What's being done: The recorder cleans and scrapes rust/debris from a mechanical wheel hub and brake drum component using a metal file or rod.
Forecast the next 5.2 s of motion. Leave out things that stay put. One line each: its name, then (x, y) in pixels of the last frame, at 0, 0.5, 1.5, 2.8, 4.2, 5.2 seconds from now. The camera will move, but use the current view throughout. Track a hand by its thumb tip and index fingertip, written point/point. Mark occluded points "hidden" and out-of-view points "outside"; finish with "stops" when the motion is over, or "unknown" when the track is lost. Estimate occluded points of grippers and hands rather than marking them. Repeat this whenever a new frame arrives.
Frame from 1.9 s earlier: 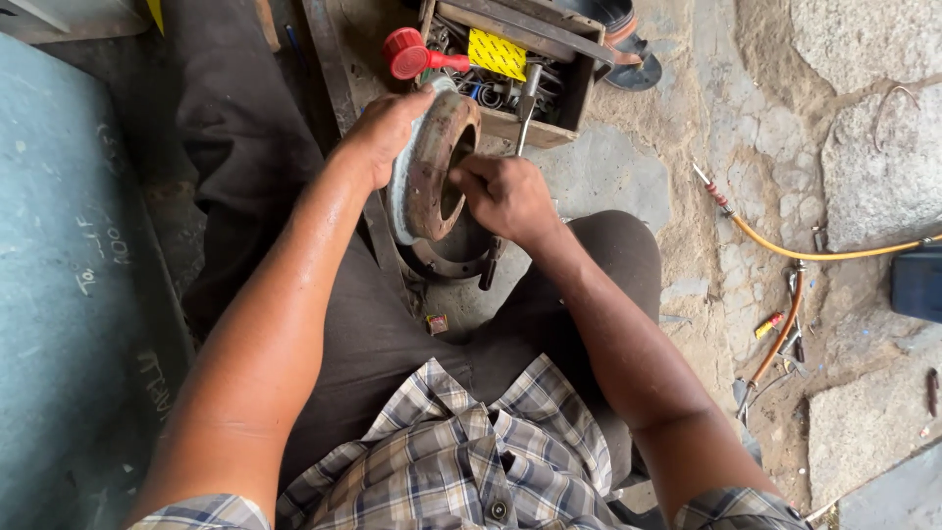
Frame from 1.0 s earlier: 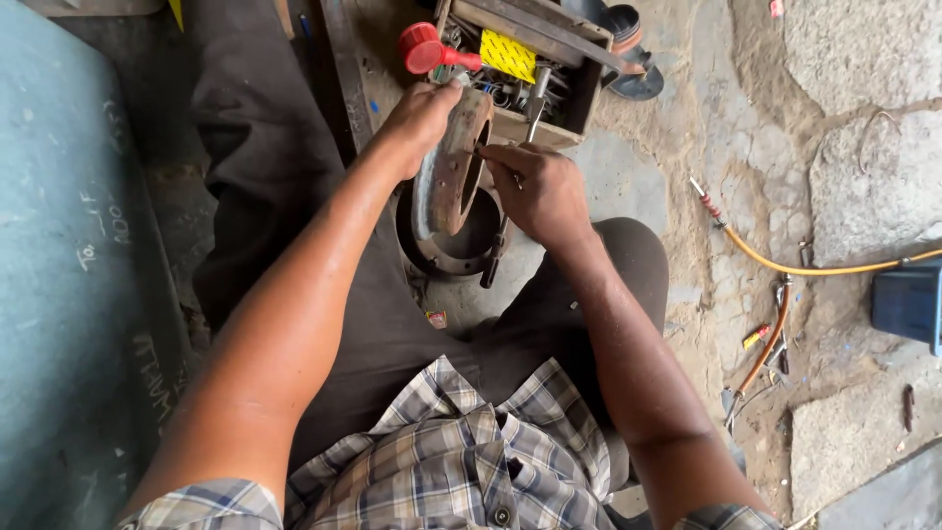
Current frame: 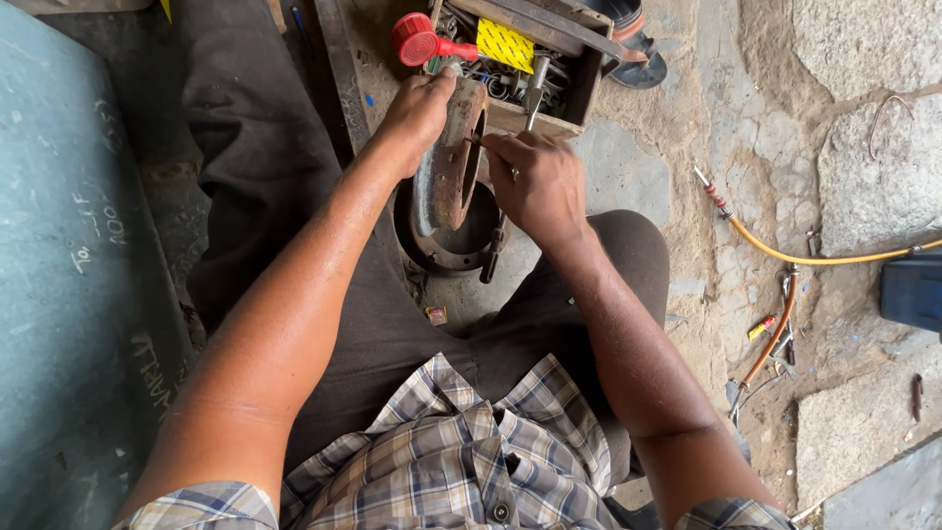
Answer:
rusty wheel rim half with pale inside: (450, 155) (464, 160) (432, 146) (429, 143) (416, 148) (423, 155)
small thin metal pin: (477, 138) (528, 125) (446, 182) hidden hidden hidden
left hand: (451, 66)/(456, 108) (465, 68)/(456, 116) (433, 64)/(442, 71) (438, 72)/(455, 86) (392, 70)/(405, 74) (394, 80)/(406, 83)
right hand: (492, 152)/(487, 140) (527, 130)/(528, 122) (459, 193)/(456, 190) (471, 134)/(456, 152) (390, 181)/(420, 117) (388, 180)/(412, 165)

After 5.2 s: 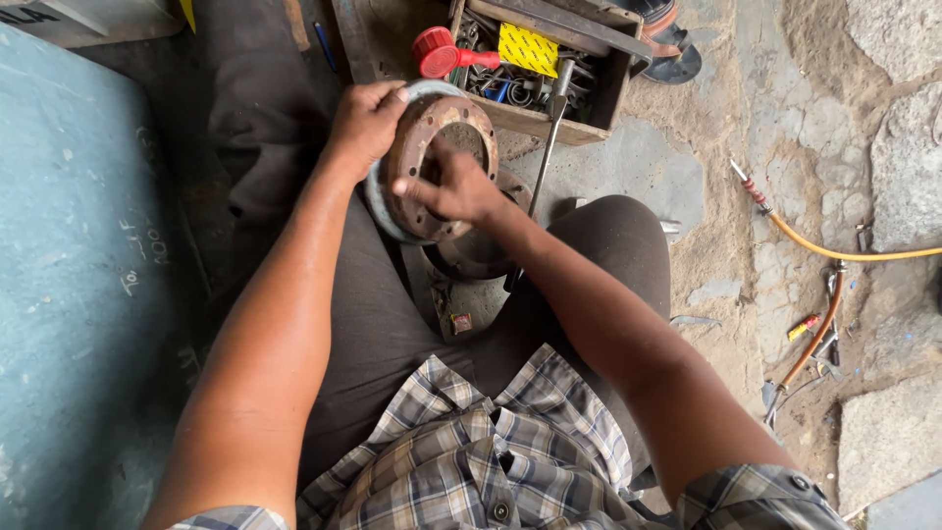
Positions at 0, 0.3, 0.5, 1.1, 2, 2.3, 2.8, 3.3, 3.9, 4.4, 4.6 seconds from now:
rusty wheel rim half with pale inside: (434, 162) (435, 166) (438, 171) (444, 168) (437, 173) (440, 177) (438, 179) (442, 176) (434, 175) (464, 165) (495, 163)
long steel lever rod: (539, 180) (539, 180) (539, 180) (539, 180) (539, 180) (539, 180) (539, 180) (539, 180) (539, 180) (555, 199) (529, 196)
left hand: (405, 89)/(417, 91) (406, 94)/(417, 100) (405, 92)/(401, 114) (412, 88)/(426, 96) (405, 99)/(413, 112) (415, 104)/(423, 111) (415, 100)/(420, 109) (412, 101)/(414, 114) (411, 101)/(409, 118) (470, 138)/(476, 130) (498, 191)/(512, 167)
right hand: (399, 188)/(424, 172) (403, 162)/(444, 134) (412, 161)/(425, 162) (416, 213)/(414, 210) (422, 186)/(429, 184) (478, 158)/(481, 152) (462, 147)/(464, 154) (430, 210)/(435, 208) (491, 224)/(497, 228) (500, 242)/(500, 241) (532, 208)/(530, 207)

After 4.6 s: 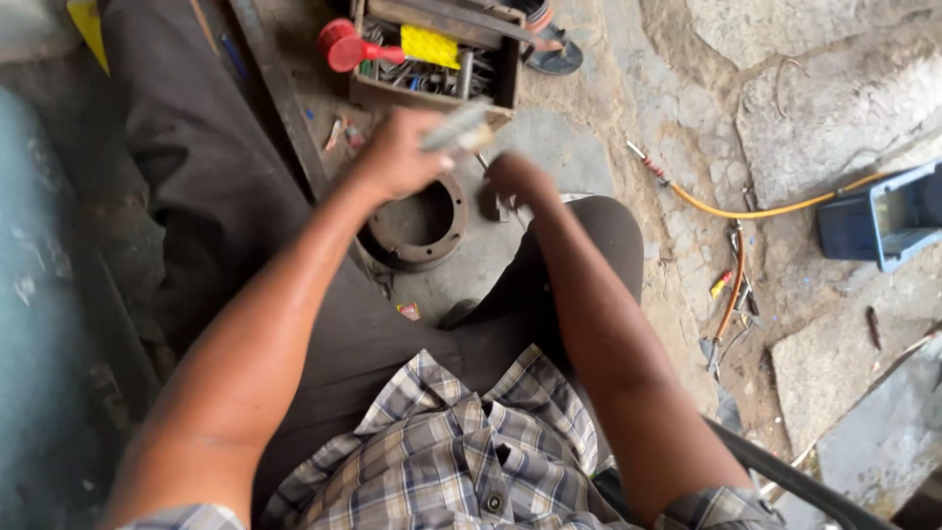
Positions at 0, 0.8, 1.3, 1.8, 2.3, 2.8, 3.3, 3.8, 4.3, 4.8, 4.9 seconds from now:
rusty wheel rim half with pale inside: (449, 135) (445, 206) (444, 199) (434, 202) (438, 201) (436, 197) (433, 195) (432, 197) (435, 196) (431, 202) (437, 192)
long steel lever rod: (486, 166) (515, 172) (536, 176) stops
left hand: (455, 162)/(466, 138) (403, 176)/(395, 158) (383, 174)/(385, 173) (411, 146)/(402, 143) (374, 176)/(378, 170) (375, 165)/(385, 145) (385, 159)/(392, 144) (370, 195)/(363, 197) (366, 187)/(365, 183) (373, 182)/(369, 172) (373, 182)/(367, 164)
right hand: (490, 187)/(488, 186) (497, 164)/(490, 159) (505, 171)/(492, 169) (498, 211)/(500, 215) (503, 196)/(507, 199) (501, 194)/(503, 200) (495, 196)/(499, 202) (495, 196)/(499, 202) (496, 204)/(501, 209) (476, 175)/(485, 180) (439, 195)/(446, 185)

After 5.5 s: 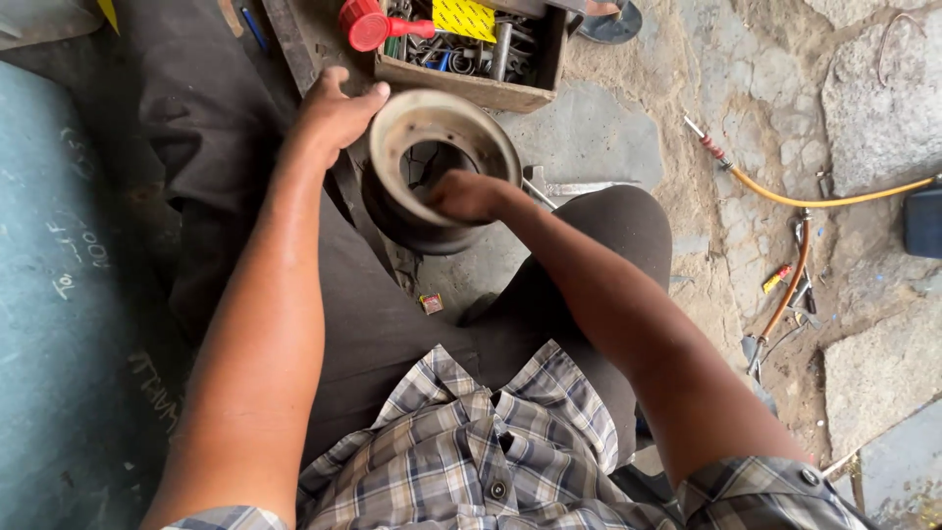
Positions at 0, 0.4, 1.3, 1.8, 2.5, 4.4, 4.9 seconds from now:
rusty wheel rim half with pale inside: (443, 156) (452, 140) (538, 195) (634, 307) (645, 305) (629, 285) (591, 278)
dark grey wheel rim half: (417, 213) (384, 157) (483, 96) hidden hidden hidden hidden
left hand: (390, 92)/(342, 76) (409, 108)/(332, 88) (486, 191)/(445, 53) (584, 205)/(595, 196) (581, 200)/(600, 203) unknown
right hand: (438, 216)/(425, 218) (401, 145)/(388, 144) (699, 74)/(647, 64) (845, 320)/(741, 247) (784, 316)/(724, 235) (689, 323)/(688, 236) (653, 280)/(655, 230)

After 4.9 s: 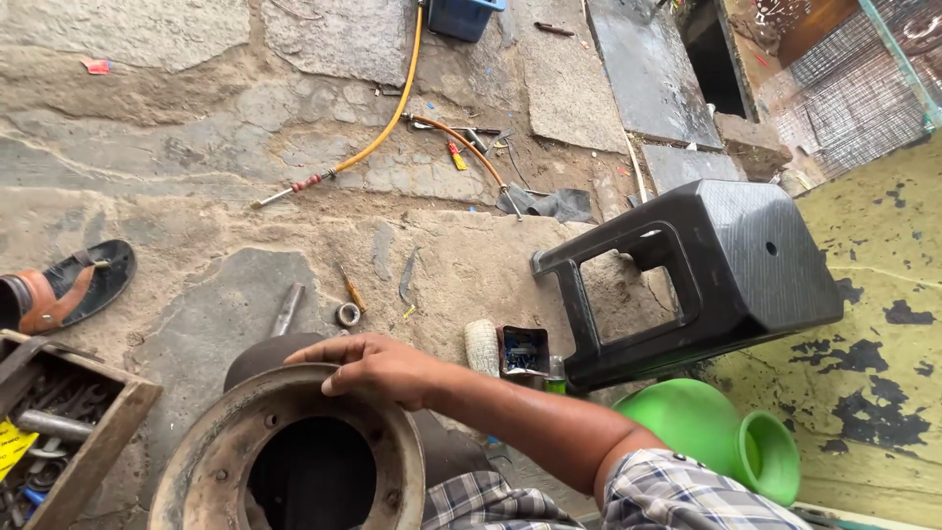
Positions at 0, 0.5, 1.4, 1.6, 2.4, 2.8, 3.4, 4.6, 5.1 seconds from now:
rusty wheel rim half with pale inside: (291, 464) (279, 484) (333, 449) (344, 439) (339, 430) (332, 433) (336, 429) (328, 432) (330, 426)
right hand: (332, 389)/(289, 362) (335, 372)/(292, 358) (361, 331)/(337, 318) (388, 319)/(370, 320) (411, 320)/(392, 342) (412, 322)/(398, 339) (396, 343)/(422, 346) (374, 372)/(382, 356) outside/(325, 476)

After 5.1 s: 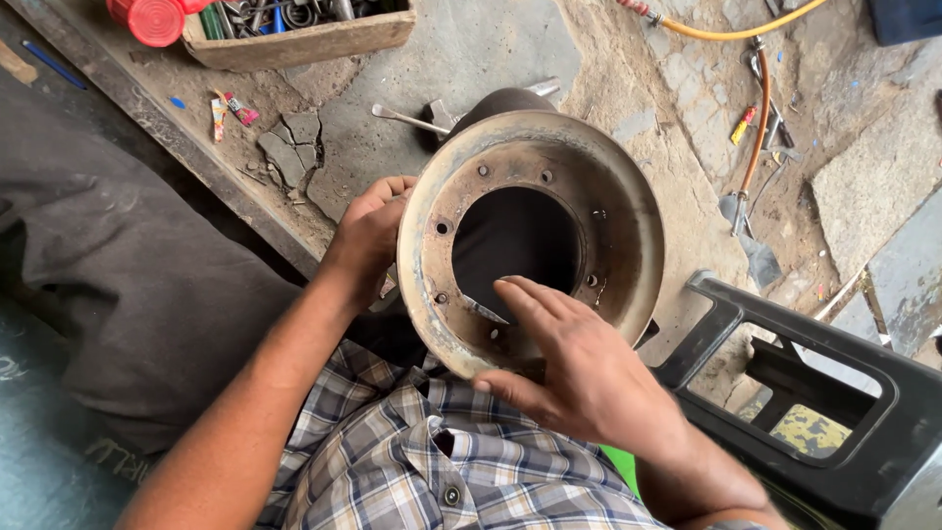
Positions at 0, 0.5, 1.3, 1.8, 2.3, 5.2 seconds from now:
rusty wheel rim half with pale inside: (528, 247) (624, 217) (752, 201) (814, 199) (805, 205) (600, 213)
dark grey wheel rim half: hidden (514, 232) (634, 196) (669, 174) (489, 141) (499, 66)
left hand: (418, 193)/(429, 190) (447, 193)/(470, 138) (635, 283)/(586, 296) (692, 260)/(651, 265) (458, 97)/(480, 113) (494, 38)/(493, 39)
right hand: (485, 379)/(506, 284) (576, 355)/(561, 297) (704, 281)/(697, 285) (741, 256)/(732, 263) (792, 222)/(780, 222) (549, 94)/(543, 125)

